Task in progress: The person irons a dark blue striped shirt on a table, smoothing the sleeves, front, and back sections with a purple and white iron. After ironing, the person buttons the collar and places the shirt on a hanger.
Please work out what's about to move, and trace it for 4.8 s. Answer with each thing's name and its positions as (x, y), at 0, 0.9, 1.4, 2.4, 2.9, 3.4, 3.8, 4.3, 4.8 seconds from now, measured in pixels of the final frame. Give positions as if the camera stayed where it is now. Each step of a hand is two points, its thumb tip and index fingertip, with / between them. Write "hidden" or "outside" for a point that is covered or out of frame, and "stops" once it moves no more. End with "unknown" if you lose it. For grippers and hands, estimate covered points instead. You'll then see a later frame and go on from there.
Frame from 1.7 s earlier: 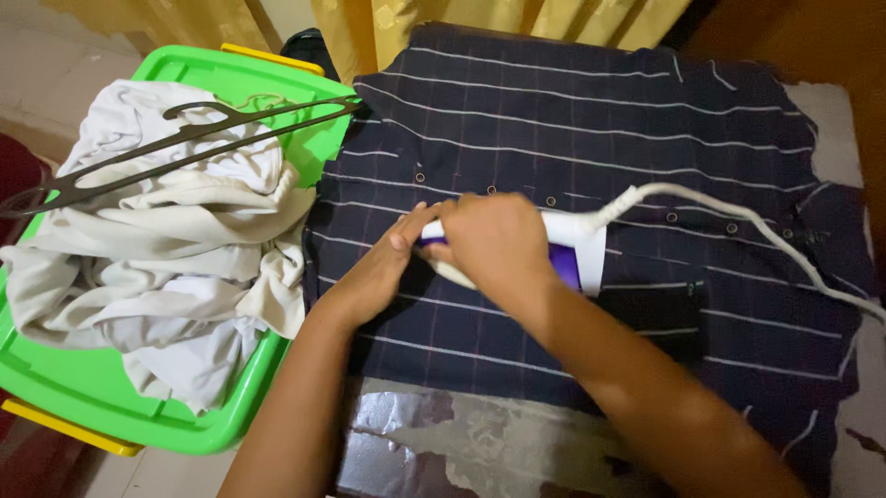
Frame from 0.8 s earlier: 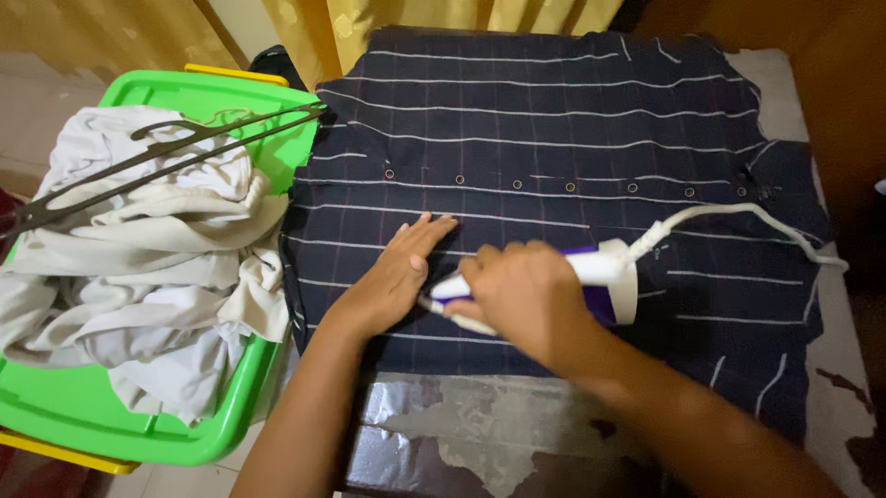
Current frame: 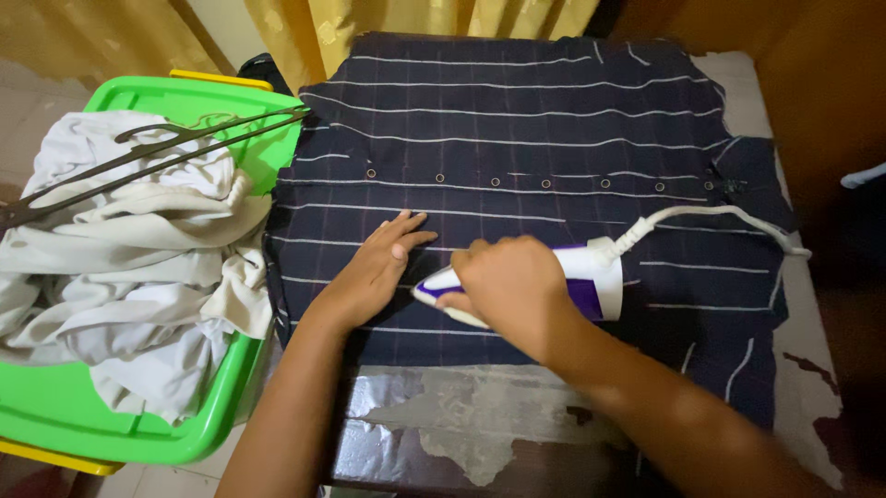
purple and white iron: (523, 284) (660, 235) (695, 259) (715, 242) (726, 253) (725, 250) (726, 250) stops
left hand: (406, 246)/(431, 235) (419, 265)/(432, 235) (505, 273)/(512, 235) (553, 265)/(573, 232) stops
right hand: (443, 308)/(477, 276) (570, 232)/(614, 208) (596, 265)/(645, 239) (614, 259)/(683, 261) (627, 232)/(689, 244) (650, 214)/(690, 238) (666, 224)/(688, 238) (674, 215)/(689, 232) (675, 217)/(693, 233)

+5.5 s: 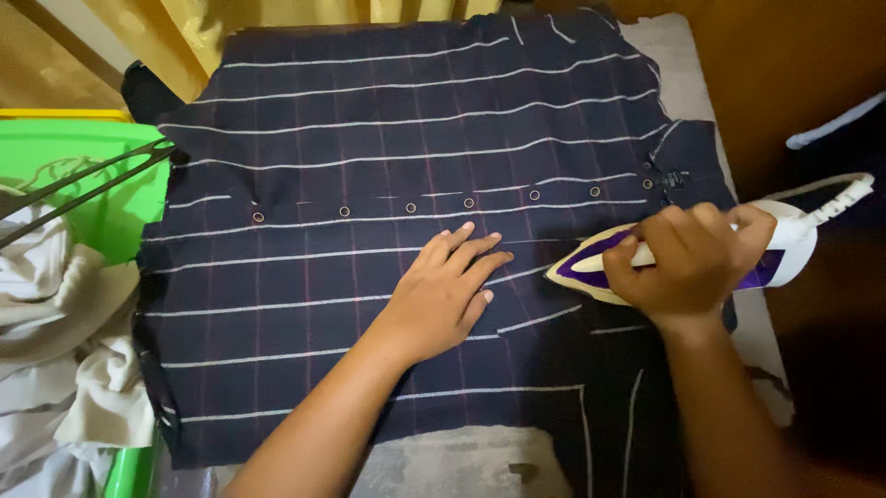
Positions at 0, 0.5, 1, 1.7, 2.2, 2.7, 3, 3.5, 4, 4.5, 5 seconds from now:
right hand: (629, 231)/(649, 249) (626, 218)/(647, 240) (629, 215)/(647, 239) (626, 224)/(645, 238) (624, 222)/(643, 240) (629, 212)/(650, 239) (637, 209)/(651, 236) (629, 211)/(642, 233) (623, 218)/(639, 231) (623, 220)/(640, 236) (628, 253)/(641, 262)

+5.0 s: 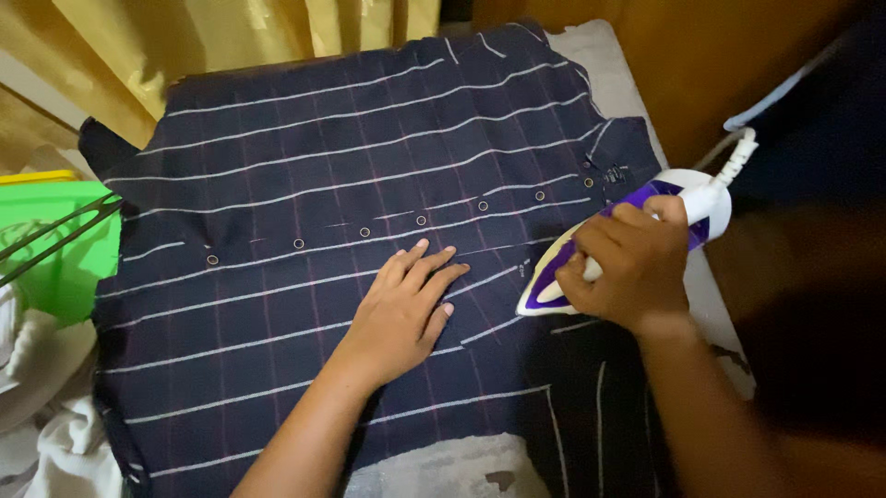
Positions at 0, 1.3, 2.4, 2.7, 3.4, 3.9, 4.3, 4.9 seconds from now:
purple and white iron: (626, 241) (635, 245) (650, 246) (656, 246) (635, 247) (640, 244) (659, 254) (773, 183)
right hand: (575, 252)/(588, 258) (571, 223)/(593, 243) (567, 218)/(593, 228) (578, 218)/(607, 237) (573, 232)/(590, 247) (561, 228)/(592, 241) (581, 234)/(618, 244) (720, 173)/(780, 170)

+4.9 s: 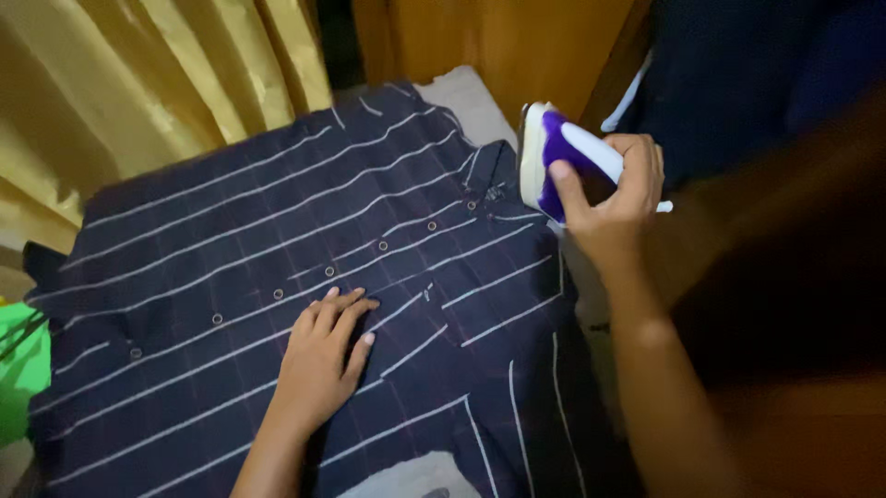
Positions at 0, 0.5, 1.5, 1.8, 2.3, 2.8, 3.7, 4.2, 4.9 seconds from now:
purple and white iron: (570, 166) (555, 66) (503, 32) (486, 48) stops
dark blue striped shirt: (312, 285) (312, 285) (312, 285) (312, 285) (312, 285) (312, 285) (342, 288) (349, 287) (373, 336)
left hand: (370, 335)/(373, 302) (374, 331)/(376, 297) (381, 330)/(385, 299) (380, 330)/(382, 300) (295, 342)/(271, 301) (247, 374)/(213, 334) outside/(276, 450) outside/(171, 492) outside
right hand: (558, 166)/(600, 154) (582, 53)/(596, 65) (537, 25)/(536, 39) (529, 57)/(556, 42) (473, 241)/(490, 231) (482, 288)/(483, 233) (572, 286)/(591, 284) (583, 298)/(600, 274) (642, 357)/(625, 337)

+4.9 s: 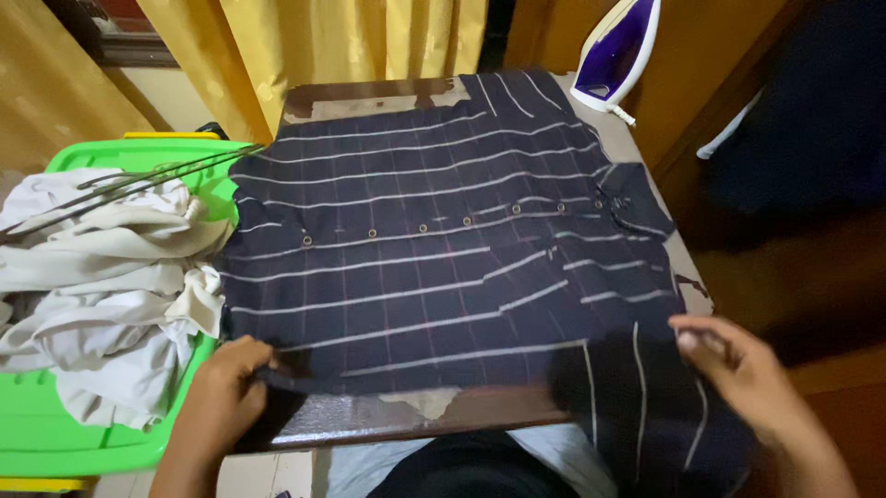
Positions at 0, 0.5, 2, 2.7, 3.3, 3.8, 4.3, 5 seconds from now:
purple and white iron: (616, 53) (616, 53) (616, 53) (616, 53) (616, 53) (616, 53) (631, 46) (547, 138)
dark blue striped shirt: (454, 246) (459, 310) (439, 297) (439, 291) (441, 298) stops
left hand: (254, 378)/(270, 363) (286, 467)/(269, 457) (419, 220)/(405, 188) (419, 217)/(407, 184) (475, 215)/(468, 183) (516, 217)/(514, 179) (519, 218)/(518, 181) (452, 154)/(467, 151)
right hand: (677, 343)/(667, 325) (705, 466)/(694, 443) (606, 170)/(626, 175) (618, 204)/(644, 213) (621, 158)/(643, 158) (636, 94)/(664, 72) (644, 91)/(657, 77) (557, 172)/(552, 154)

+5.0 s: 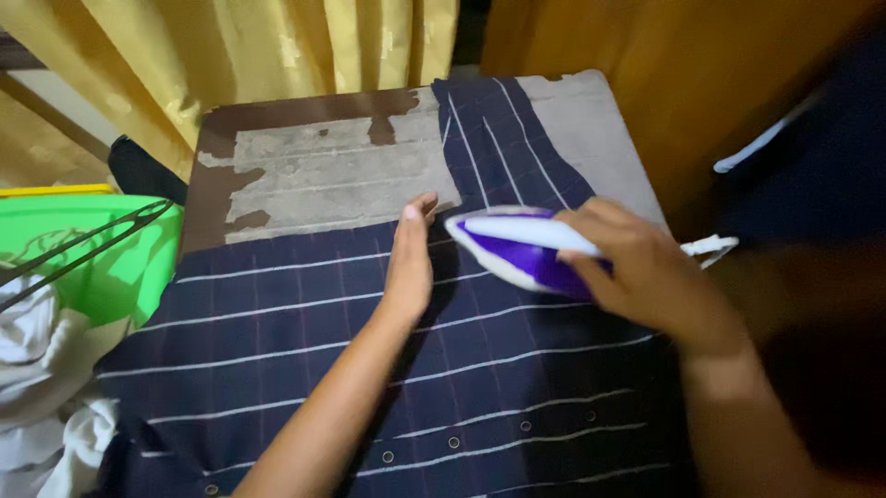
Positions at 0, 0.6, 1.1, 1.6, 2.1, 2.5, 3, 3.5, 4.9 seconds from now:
purple and white iron: (554, 255) (534, 290) (558, 304) (554, 307) (537, 296) (482, 298) (462, 286) (408, 300) (367, 314)
dark blue striped shirt: (415, 362) (415, 362) (415, 362) (415, 362) (415, 362) (415, 362) (415, 362) (422, 395) (408, 401)
left hand: (414, 209)/(435, 194) (426, 278)/(423, 261) (432, 292)/(429, 261) (432, 298)/(431, 263) (420, 309)/(422, 269) (348, 360)/(354, 312) (250, 391)/(234, 352) (132, 406)/(117, 386) (131, 394)/(112, 397)
right hand: (558, 255)/(550, 227) (488, 305)/(529, 274) (504, 319)/(538, 289) (499, 322)/(537, 298) (475, 300)/(532, 288) (419, 314)/(469, 281) (399, 288)/(452, 263) (344, 306)/(399, 277) (303, 325)/(359, 292)

